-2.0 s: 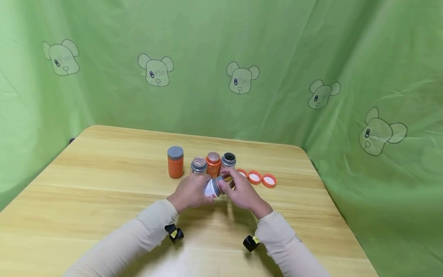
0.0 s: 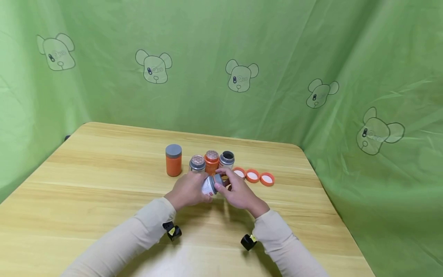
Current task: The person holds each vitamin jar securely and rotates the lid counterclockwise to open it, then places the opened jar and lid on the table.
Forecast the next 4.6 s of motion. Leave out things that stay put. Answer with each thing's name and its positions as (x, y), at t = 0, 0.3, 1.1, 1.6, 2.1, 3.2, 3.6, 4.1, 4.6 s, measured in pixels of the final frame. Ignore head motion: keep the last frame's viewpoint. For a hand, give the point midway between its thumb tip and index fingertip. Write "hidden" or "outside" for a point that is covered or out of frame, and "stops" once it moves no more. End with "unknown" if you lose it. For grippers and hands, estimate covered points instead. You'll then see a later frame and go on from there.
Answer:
gray vitamin jar with white label: (208, 186) (208, 187) (207, 187) (207, 187) (210, 188) (208, 186) (203, 185) (193, 182) (188, 179)
gray lid with orange and white inside: (217, 182) (218, 182) (217, 182) (218, 182) (220, 183) (222, 181) (232, 181) (247, 179) (263, 184)
left hand: (221, 190) (221, 190) (220, 190) (221, 190) (224, 191) (220, 190) (216, 187) (206, 185) (200, 182)
right hand: (226, 177) (226, 176) (225, 177) (226, 178) (226, 175) (227, 177) (235, 177) (250, 176) (266, 181)

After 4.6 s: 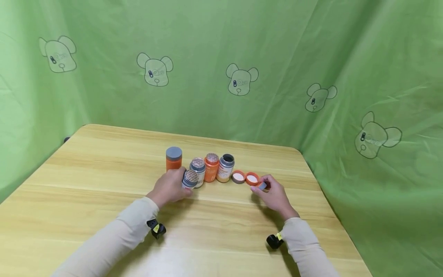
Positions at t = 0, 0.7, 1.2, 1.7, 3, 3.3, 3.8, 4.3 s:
gray vitamin jar with white label: (188, 182) (186, 179) (185, 179) (186, 177) (186, 172) stops
gray lid with orange and white inside: (262, 186) (265, 194) (273, 193) (277, 190) (277, 181) stops
left hand: (201, 184) (199, 178) (199, 177) (199, 175) (199, 170) (199, 169) (198, 167) (199, 165)
right hand: (266, 184) (276, 197) (283, 196) (287, 192) (287, 180) stops

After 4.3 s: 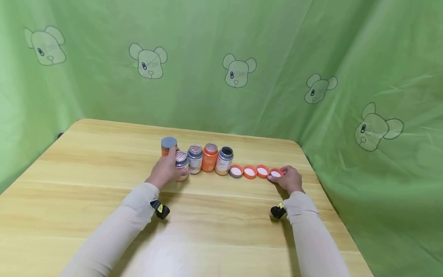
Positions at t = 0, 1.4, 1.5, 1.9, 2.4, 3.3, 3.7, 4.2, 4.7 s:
orange vitamin jar: (166, 152) (166, 152) (168, 155) (167, 157) (156, 161) (163, 181) (176, 190) (200, 193) (208, 190)
gray lid of orange jar: (169, 142) (169, 142) (169, 143) (167, 144) (155, 147) (162, 167) (177, 175) (201, 178) (210, 176)
left hand: (196, 160) (177, 148) (178, 147) (179, 148) (167, 153) (175, 174) (192, 181) (215, 177) (226, 183)
right hand: (285, 173) (285, 174) (285, 174) (285, 174) (285, 175) (287, 173) (293, 173) (265, 165) (246, 166)

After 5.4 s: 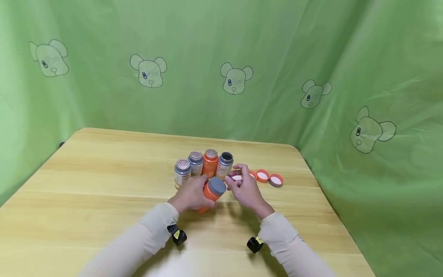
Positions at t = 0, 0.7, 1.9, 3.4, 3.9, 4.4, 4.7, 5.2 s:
orange vitamin jar: (209, 196) (213, 186) (217, 188) (216, 189) stops
gray lid of orange jar: (217, 186) (222, 182) (227, 186) (225, 182) (224, 182) (223, 184) stops
right hand: (240, 171) (237, 172) (234, 178) (232, 180) stops

